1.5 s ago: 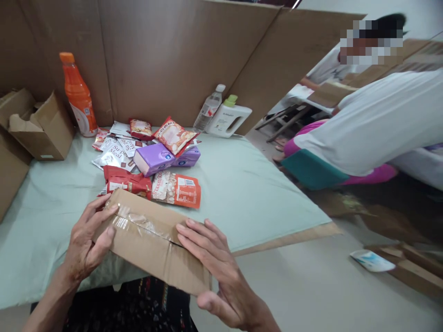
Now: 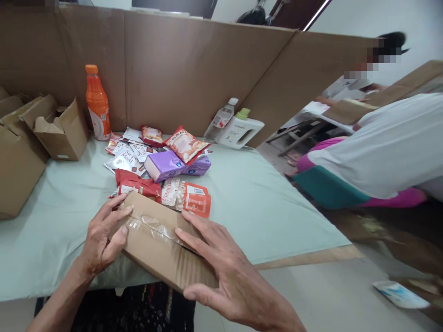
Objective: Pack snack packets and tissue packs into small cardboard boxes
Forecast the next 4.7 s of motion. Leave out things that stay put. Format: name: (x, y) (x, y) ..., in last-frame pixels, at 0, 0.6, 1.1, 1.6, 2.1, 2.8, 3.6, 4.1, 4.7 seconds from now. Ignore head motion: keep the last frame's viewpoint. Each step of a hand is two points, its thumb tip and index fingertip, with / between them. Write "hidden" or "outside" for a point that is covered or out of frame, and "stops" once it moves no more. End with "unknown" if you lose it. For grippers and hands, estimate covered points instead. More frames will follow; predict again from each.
taped cardboard box: (165, 242) (161, 243) (161, 246) (166, 246) (170, 244) (167, 242) (166, 241) (166, 243) (192, 243)
left hand: (123, 224)/(133, 211) (123, 223)/(133, 210) (121, 224)/(131, 210) (124, 220)/(131, 207) (122, 222)/(132, 209) (119, 221)/(126, 204) (125, 222)/(129, 202) (123, 220)/(129, 204) (125, 225)/(128, 196)
right hand: (181, 293)/(175, 233) (171, 291)/(160, 231) (182, 298)/(162, 231) (187, 283)/(165, 227) (191, 304)/(167, 229) (192, 283)/(167, 228) (191, 275)/(170, 223) (194, 274)/(173, 228) (222, 280)/(198, 234)

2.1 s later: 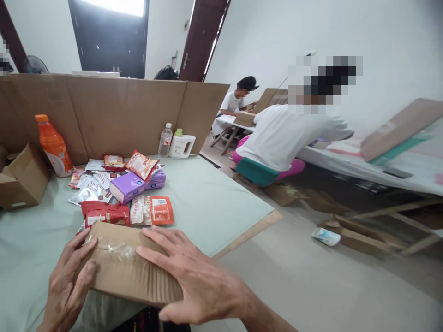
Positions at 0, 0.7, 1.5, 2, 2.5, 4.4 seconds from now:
taped cardboard box: (132, 264) (127, 263) (126, 263) (126, 264) (135, 254) (205, 156)
left hand: (89, 260)/(98, 242) (85, 260)/(91, 238) (92, 258)/(94, 236) (90, 257)/(94, 238) (89, 261)/(87, 230) (130, 260)/(133, 249)
right hand: (166, 322)/(134, 252) (162, 298)/(131, 250) (162, 290)/(135, 244) (164, 288)/(136, 248) (177, 281)/(146, 245) (210, 151)/(213, 149)

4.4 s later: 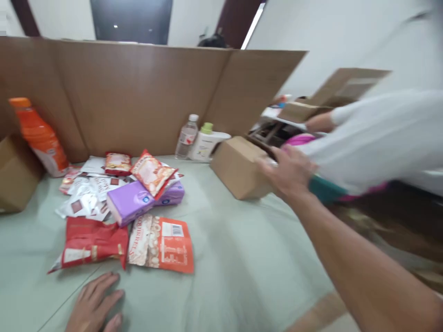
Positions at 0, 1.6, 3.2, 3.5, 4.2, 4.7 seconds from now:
taped cardboard box: (244, 166) (245, 180) stops
small cardboard box with notched flaps: (15, 175) hidden hidden hidden (99, 287) (102, 319)
orange and white Squirrels snack pouch: (162, 243) (149, 243) (139, 261) stops
red snack packet: (93, 243) (93, 243) (82, 232) (81, 227) stops
right hand: (254, 158)/(256, 154) (167, 249)/(170, 229) (86, 271)/(75, 251) (86, 293)/(77, 289) unknown

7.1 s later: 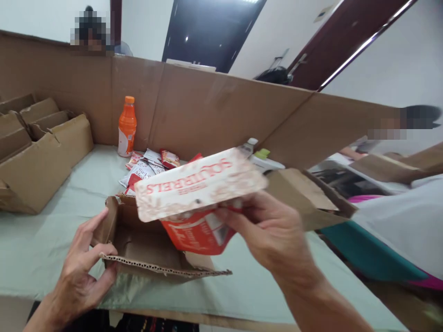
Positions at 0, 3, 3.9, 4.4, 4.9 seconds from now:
small cardboard box with notched flaps: (154, 242) (167, 239) (170, 244) (167, 239) (164, 237)
orange and white Squirrels snack pouch: (201, 201) (167, 254) stops
white Super Meal pouch: (141, 172) (215, 144) (152, 240) stops
left hand: (107, 254)/(116, 254) (130, 258)/(140, 239) (129, 263)/(132, 255) (131, 262)/(141, 248) (132, 259)/(134, 251)
right hand: (211, 207)/(221, 212) (213, 164)/(212, 159) (175, 244)/(160, 247) (172, 171)/(167, 173) unknown

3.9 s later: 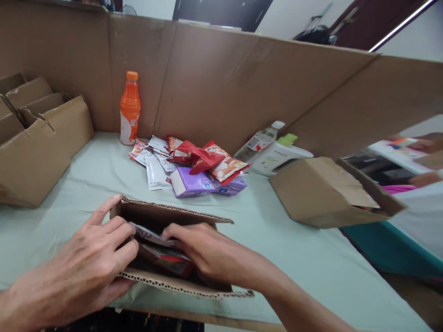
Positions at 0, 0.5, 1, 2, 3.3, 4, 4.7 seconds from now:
small cardboard box with notched flaps: (176, 249) (172, 240) (169, 238) (174, 244) (168, 243) (168, 236) (169, 241)
white Super Meal pouch: (166, 163) (166, 163) hidden hidden hidden (158, 234) (158, 234)
left hand: (130, 269)/(133, 262) (133, 268)/(143, 253) (133, 263)/(136, 256) (127, 258)/(135, 234) (123, 269)/(130, 248) (132, 275)/(134, 244) (129, 269)/(135, 246)
right hand: (182, 245)/(165, 248) (179, 161)/(174, 163) unknown

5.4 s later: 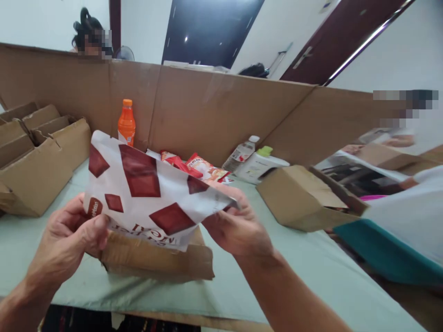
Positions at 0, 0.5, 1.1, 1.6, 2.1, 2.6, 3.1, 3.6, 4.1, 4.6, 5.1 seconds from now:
small cardboard box with notched flaps: (156, 253) (156, 253) (157, 241) (157, 240) (159, 242) (158, 241) (149, 242) (159, 258) (159, 256) (158, 262) (158, 263)
white Super Meal pouch: (152, 194) (175, 216) (157, 223) (153, 228) (146, 231) (152, 229) (152, 229) (152, 229) (152, 229) (152, 229) hidden
left hand: (106, 218)/(107, 211) (130, 227)/(131, 221) (142, 263)/(132, 249) (138, 260)/(135, 247) (137, 253)/(130, 246) (140, 254)/(131, 247) (99, 247)/(102, 228) (114, 249)/(121, 236) (116, 255)/(129, 244) (118, 248)/(120, 239) (118, 250)/(127, 243)
right hand: (205, 206)/(178, 203) (199, 230)/(191, 241) (177, 222)/(160, 224) (169, 239)/(152, 230) (158, 241)/(139, 234) (171, 230)/(153, 225) (183, 293)/(169, 290) (162, 255)/(150, 259) (171, 214)/(163, 198) (167, 223)/(161, 223) (173, 246)/(160, 244)

